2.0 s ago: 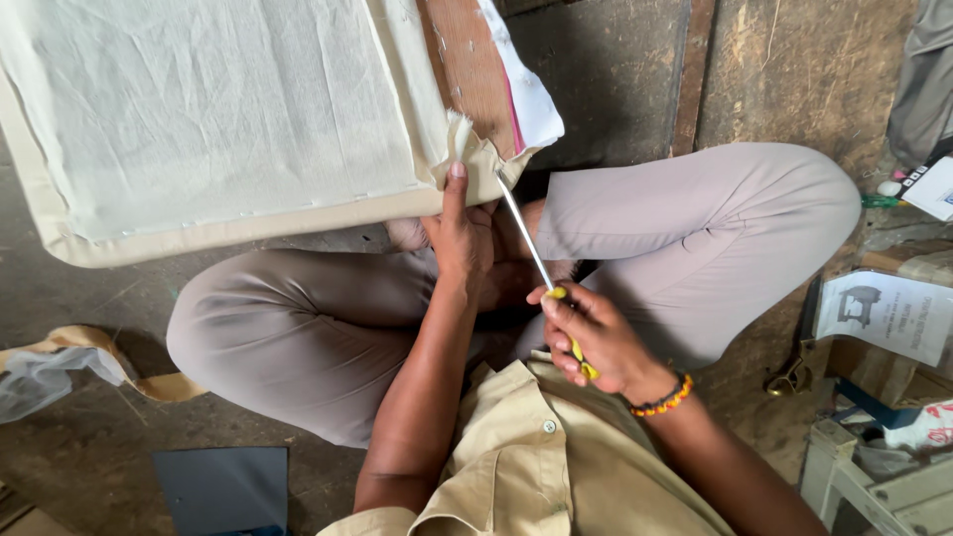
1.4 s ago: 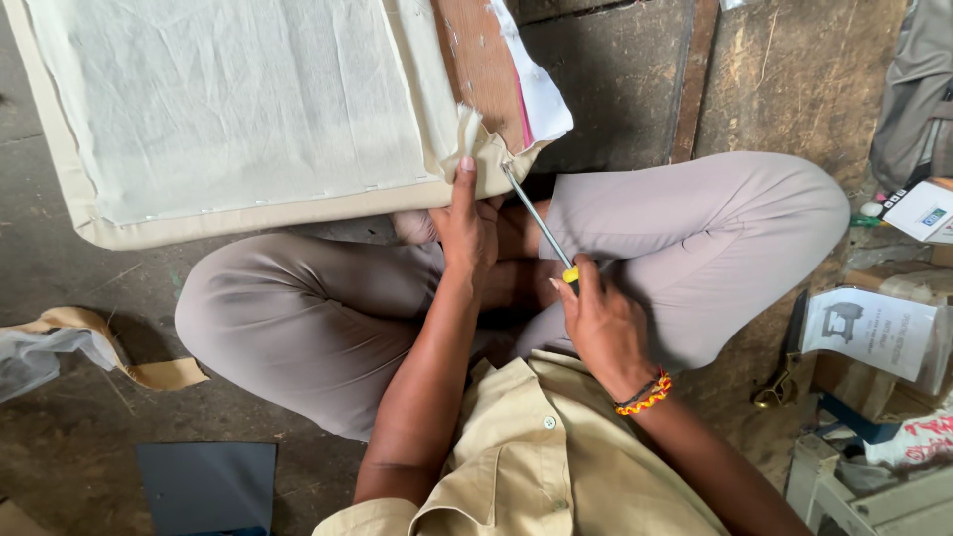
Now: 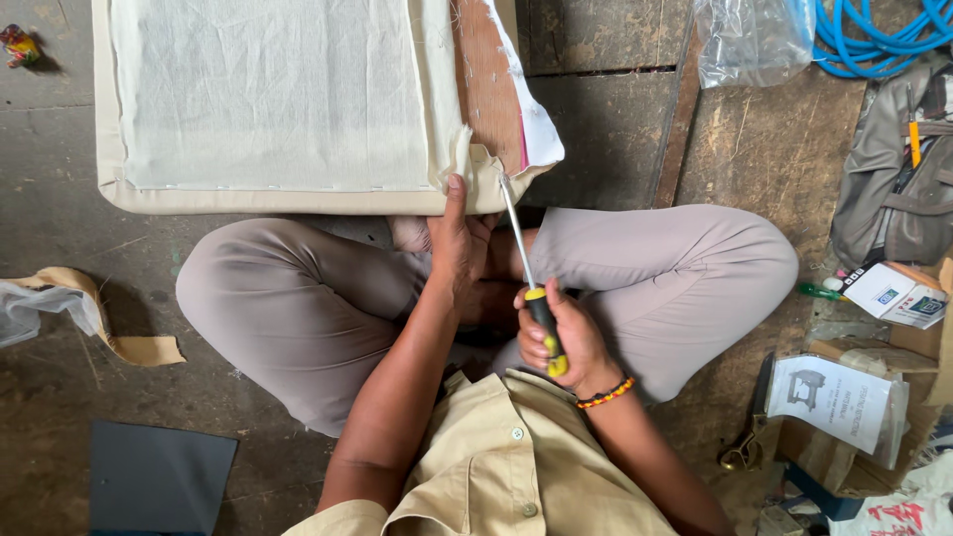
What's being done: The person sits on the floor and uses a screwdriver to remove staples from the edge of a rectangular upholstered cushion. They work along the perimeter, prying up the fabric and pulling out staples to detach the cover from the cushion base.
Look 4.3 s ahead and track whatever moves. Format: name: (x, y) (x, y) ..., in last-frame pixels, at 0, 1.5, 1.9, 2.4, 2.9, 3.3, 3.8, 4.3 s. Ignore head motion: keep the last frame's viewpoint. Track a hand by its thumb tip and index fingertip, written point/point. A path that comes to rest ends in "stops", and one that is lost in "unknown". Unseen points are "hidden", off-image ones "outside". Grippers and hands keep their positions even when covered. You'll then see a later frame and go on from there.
cream upholstered cushion: (313, 89) (318, 100) (313, 99) (306, 108) (319, 115) (307, 108) stops
yellow and black screwdriver: (532, 283) (561, 289) (553, 280) (556, 282) (536, 288) (531, 287) (531, 273) (535, 272)
left hand: (452, 179)/(458, 162) (498, 233)/(483, 196) (508, 202)/(489, 178) (510, 202)/(488, 183) (506, 200)/(489, 183) (502, 198)/(480, 181) (501, 194)/(481, 175) (499, 195)/(488, 176)
right hand: (551, 280)/(518, 303) (568, 329)/(568, 288) (560, 315)/(556, 275) (560, 318)/(557, 276) (540, 320)/(537, 280) (539, 315)/(534, 278) (526, 303)/(533, 259) (535, 299)/(543, 269)

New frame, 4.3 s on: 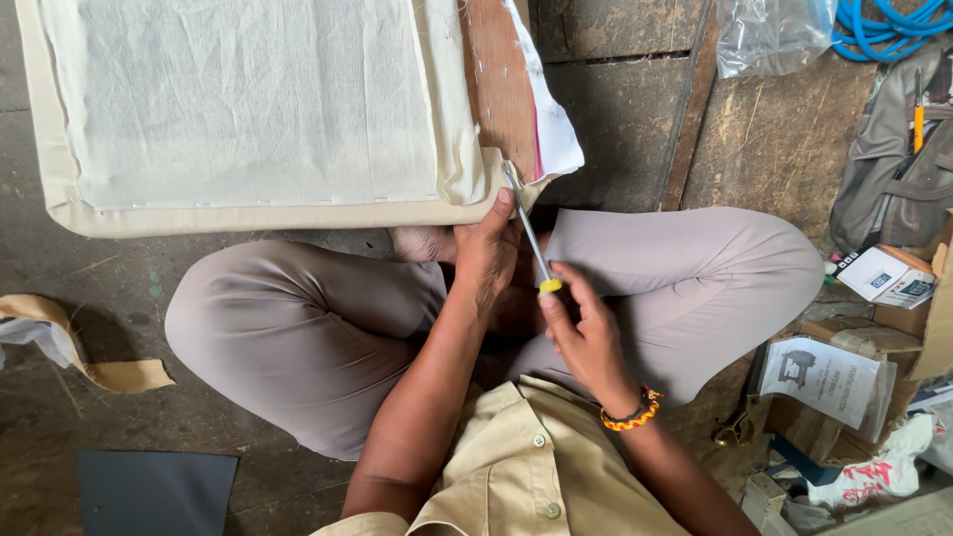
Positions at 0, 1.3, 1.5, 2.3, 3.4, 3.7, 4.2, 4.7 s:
cream upholstered cushion: (290, 98) (291, 73) (301, 68) (319, 69) (350, 43) (350, 43) (352, 57) (334, 67)
yellow and black screwdriver: (545, 274) (528, 267) (525, 268) (662, 239) (601, 264) (608, 295) (586, 284) (584, 269)
left hand: (506, 193)/(491, 170) (491, 182)/(485, 160) (486, 185)/(485, 162) (478, 190)/(495, 171) (598, 126)/(591, 111) (603, 109)/(590, 75) (490, 185)/(504, 164) (470, 212)/(478, 205)
right hand: (546, 303)/(552, 270) (533, 263)/(516, 292) (522, 263)/(515, 293) (667, 256)/(639, 252) (597, 302)/(595, 274) (602, 338)/(604, 302) (598, 326)/(597, 278) (613, 322)/(601, 272)

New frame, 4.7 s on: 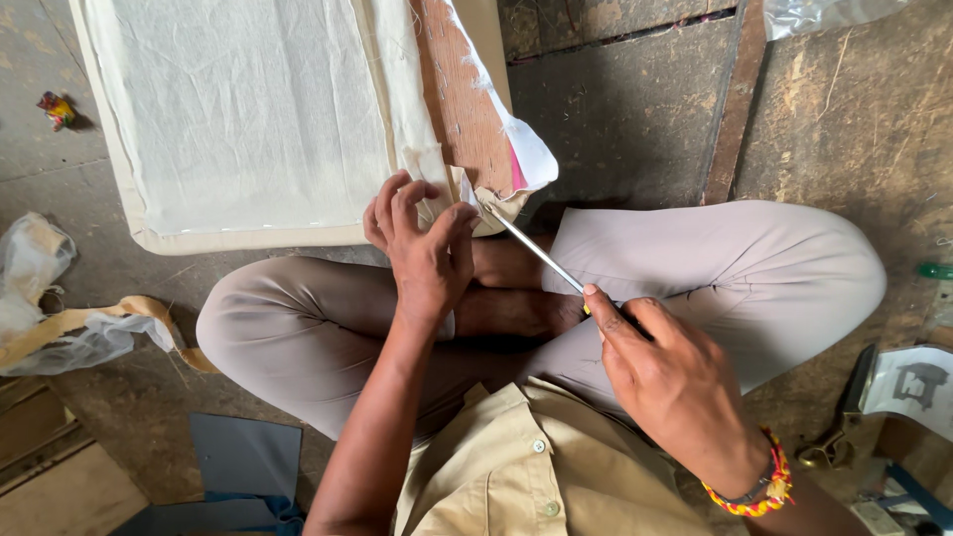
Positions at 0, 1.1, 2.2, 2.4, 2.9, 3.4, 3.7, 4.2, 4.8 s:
cream upholstered cushion: (305, 104) (290, 127) (296, 89) (286, 87) (296, 99) (307, 108) (316, 103) (314, 145) (298, 148)
yellow and black screwdriver: (573, 283) (556, 282) (551, 280) (555, 274) (554, 282) (562, 274) (559, 276) (538, 296) (537, 299)
left hand: (468, 221)/(472, 215) (521, 228)/(456, 158) (334, 84)/(259, 25) (422, 168)/(432, 119) (468, 223)/(464, 198) (484, 188)/(454, 204) (457, 196)/(443, 214) (438, 230)/(427, 252) (456, 217)/(433, 207)
right hand: (605, 341)/(590, 287) (579, 341)/(563, 291) (582, 345)/(564, 285) (588, 349)/(568, 283) (582, 349)/(569, 286) (588, 329)/(575, 276) (586, 329)/(571, 280) (581, 354)/(552, 302) (569, 374)/(552, 312)

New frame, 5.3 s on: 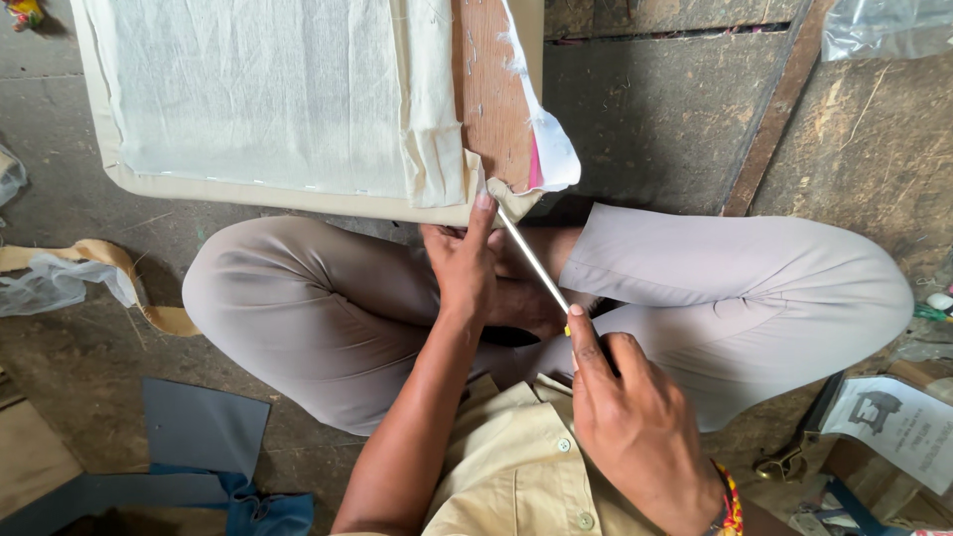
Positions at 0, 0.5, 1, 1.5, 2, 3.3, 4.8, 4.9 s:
cream upholstered cushion: (316, 92) (302, 81) (283, 81) (298, 80) (291, 85) (294, 77) (266, 1) (266, 1)
yellow and black screwdriver: (561, 302) (571, 303) (575, 288) (571, 292) (561, 296) (544, 278) (592, 319) (602, 317)
left hand: (487, 198)/(458, 184) (516, 214)/(498, 181) (522, 215)/(511, 187) (513, 207)/(500, 182) (507, 202)/(499, 178) (508, 192)/(501, 164) (585, 191)/(597, 182) (603, 185)/(616, 178)
right hand: (579, 371)/(577, 311) (588, 380)/(582, 311) (599, 370)/(587, 304) (579, 340)/(578, 295) (561, 329)/(568, 283) (570, 295)/(536, 290) (619, 318)/(584, 343) (630, 323)/(593, 346)

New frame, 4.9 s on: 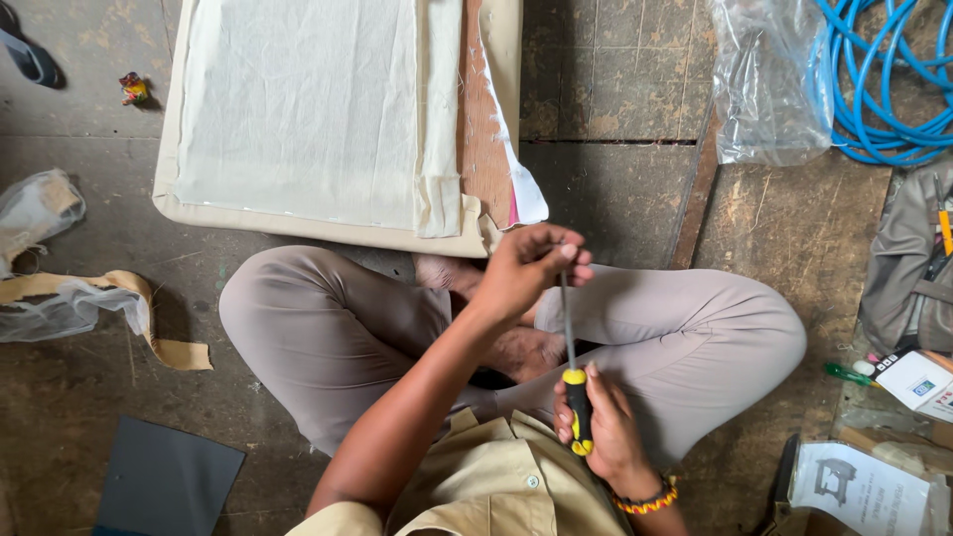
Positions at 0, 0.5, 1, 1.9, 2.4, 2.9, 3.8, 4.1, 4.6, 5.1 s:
cream upholstered cushion: (343, 110) (343, 110) (343, 110) (318, 51) (436, 119) (435, 147) (445, 182) (442, 180) (437, 181) (436, 190)
yellow and black screwdriver: (572, 365) (635, 356) (589, 249) (587, 164) (627, 153) (670, 141) (584, 390) (585, 387) (599, 388) (615, 408)
left hand: (568, 246)/(577, 242) (609, 224)/(615, 177) (235, 41)/(234, 43) (118, 30)/(129, 77) (319, 204)/(326, 207) (395, 228)/(387, 227) (513, 315)/(484, 281) (519, 323)/(494, 289) (523, 324)/(504, 297) (525, 326)/(509, 304)
right hand: (596, 370)/(564, 392) (658, 371)/(615, 377) (551, 272)/(563, 258) (547, 173)/(560, 170) unknown

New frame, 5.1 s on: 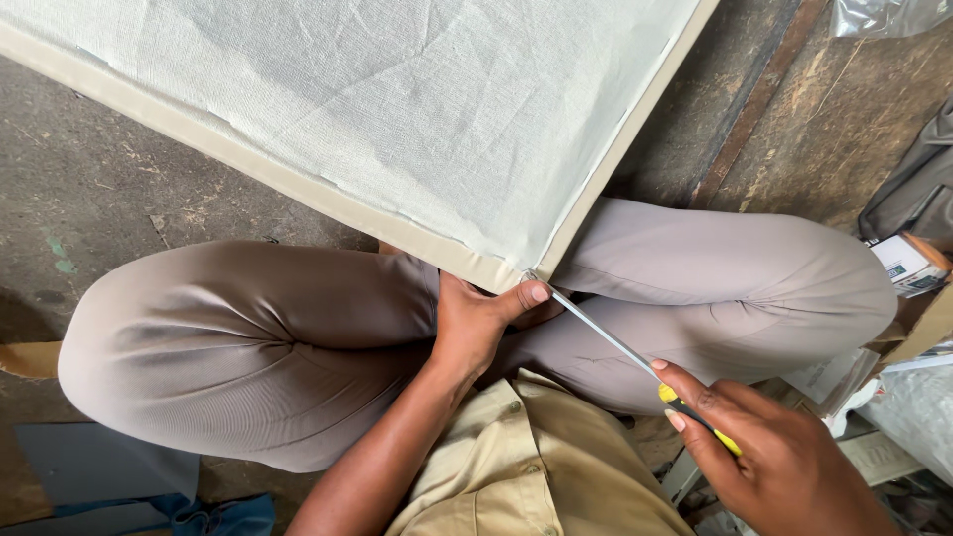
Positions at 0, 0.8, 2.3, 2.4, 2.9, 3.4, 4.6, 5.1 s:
cream upholstered cushion: (402, 89) (408, 90) (404, 74) (408, 71) (406, 75) (399, 81) (412, 43) (416, 41)
yellow and black screwdriver: (651, 372) (662, 374) (587, 355) (582, 352) (593, 362) (589, 352) (551, 319) (589, 338)
left hand: (547, 287)/(517, 245) (549, 288)/(518, 243) (526, 264)/(509, 240) (526, 265)/(508, 242) (528, 270)/(502, 234) (519, 263)/(506, 252) (502, 237)/(502, 213) (461, 282)/(441, 255)
right hand: (681, 430)/(663, 365) (696, 427)/(678, 369) (604, 394)/(592, 348) (591, 391)/(585, 345) (612, 405)/(593, 354) (601, 379)/(593, 334) (541, 350)/(556, 319) (579, 372)/(592, 332)

